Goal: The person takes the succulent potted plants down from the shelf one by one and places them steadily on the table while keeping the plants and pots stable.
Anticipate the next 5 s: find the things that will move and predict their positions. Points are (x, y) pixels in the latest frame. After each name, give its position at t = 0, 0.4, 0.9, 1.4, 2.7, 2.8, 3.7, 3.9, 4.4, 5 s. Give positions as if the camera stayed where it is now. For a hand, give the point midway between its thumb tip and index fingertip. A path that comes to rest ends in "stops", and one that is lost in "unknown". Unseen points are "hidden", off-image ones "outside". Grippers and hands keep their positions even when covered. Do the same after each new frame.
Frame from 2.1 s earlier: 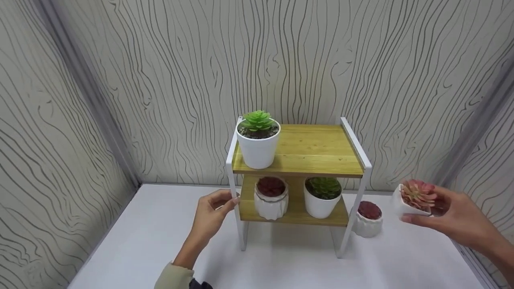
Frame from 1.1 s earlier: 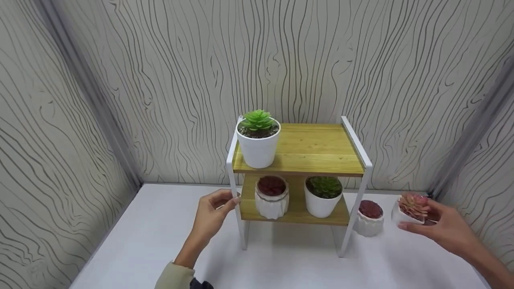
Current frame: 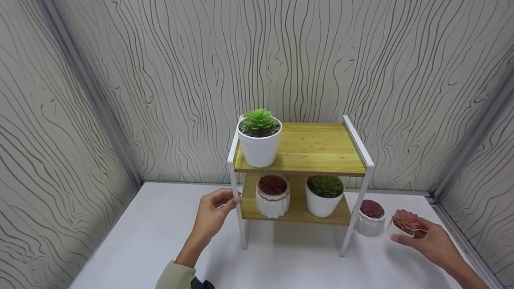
pink succulent in small white square pot: (404, 226) (402, 228) (398, 230) (396, 233) (394, 238) stops
right hand: (405, 233) (404, 236) (400, 240) (398, 243) (398, 246) (397, 246) (398, 246) (398, 247) (405, 244) (413, 239)

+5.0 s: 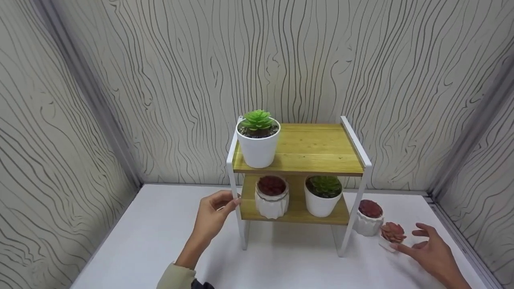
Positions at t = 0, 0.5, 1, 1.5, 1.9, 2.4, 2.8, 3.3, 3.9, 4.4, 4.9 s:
left hand: (246, 205) (245, 205) (245, 205) (243, 203) (243, 201) (237, 187) (232, 177) (237, 163) (246, 150) (251, 145) (259, 143)
right hand: (411, 239) (407, 234) (393, 230) (381, 225) (374, 221) (368, 216) (366, 211) (365, 206) (362, 203) stops

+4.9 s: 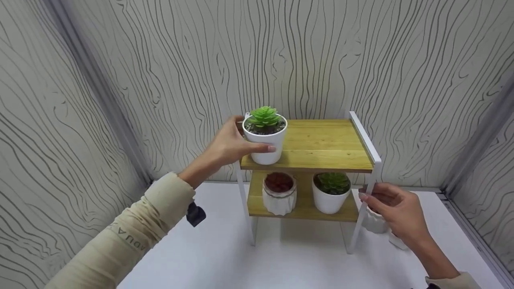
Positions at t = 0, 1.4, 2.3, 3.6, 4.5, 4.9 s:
bright green succulent in round white pot: (264, 136) (266, 136) (268, 133) (273, 157) (278, 181) (271, 192)
left hand: (266, 140) (280, 144) (281, 142) (283, 167) (286, 191) (278, 202)

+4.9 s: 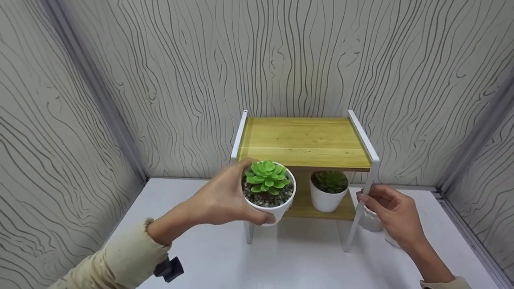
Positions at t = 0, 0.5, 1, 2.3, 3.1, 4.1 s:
bright green succulent in round white pot: (268, 190) (255, 199) (247, 204) (219, 205) (210, 201) (207, 192)
left hand: (276, 201) (266, 208) (257, 213) (233, 215) (223, 207) (217, 198)

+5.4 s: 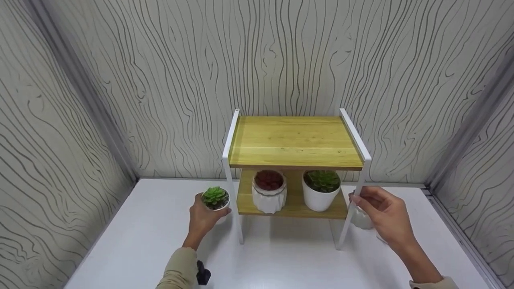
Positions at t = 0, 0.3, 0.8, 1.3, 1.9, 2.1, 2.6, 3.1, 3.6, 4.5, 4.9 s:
bright green succulent in round white pot: (215, 201) (216, 204) (216, 206) (217, 207) (218, 208) (218, 208) (222, 215) stops
left hand: (224, 208) (224, 209) (224, 211) (226, 213) (225, 213) (224, 212) (219, 216) (230, 213) (241, 209) (241, 196) (239, 194)
right hand: (358, 202) (359, 202) (359, 202) (359, 204) (358, 202) (358, 203) (359, 204) (359, 202) (368, 202) (352, 206) (343, 205)

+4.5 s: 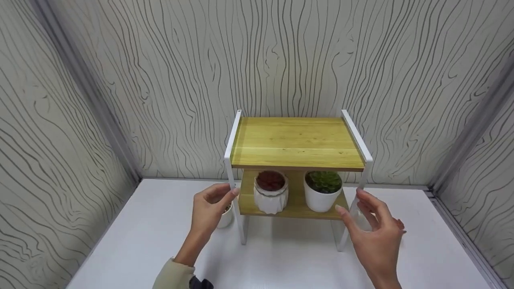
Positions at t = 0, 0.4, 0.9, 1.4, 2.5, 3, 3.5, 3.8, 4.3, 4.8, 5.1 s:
right hand: (354, 207) (344, 206) (336, 205) (328, 204) (330, 195) (330, 191) (329, 187) (329, 188) (329, 188) (330, 192) (330, 194)

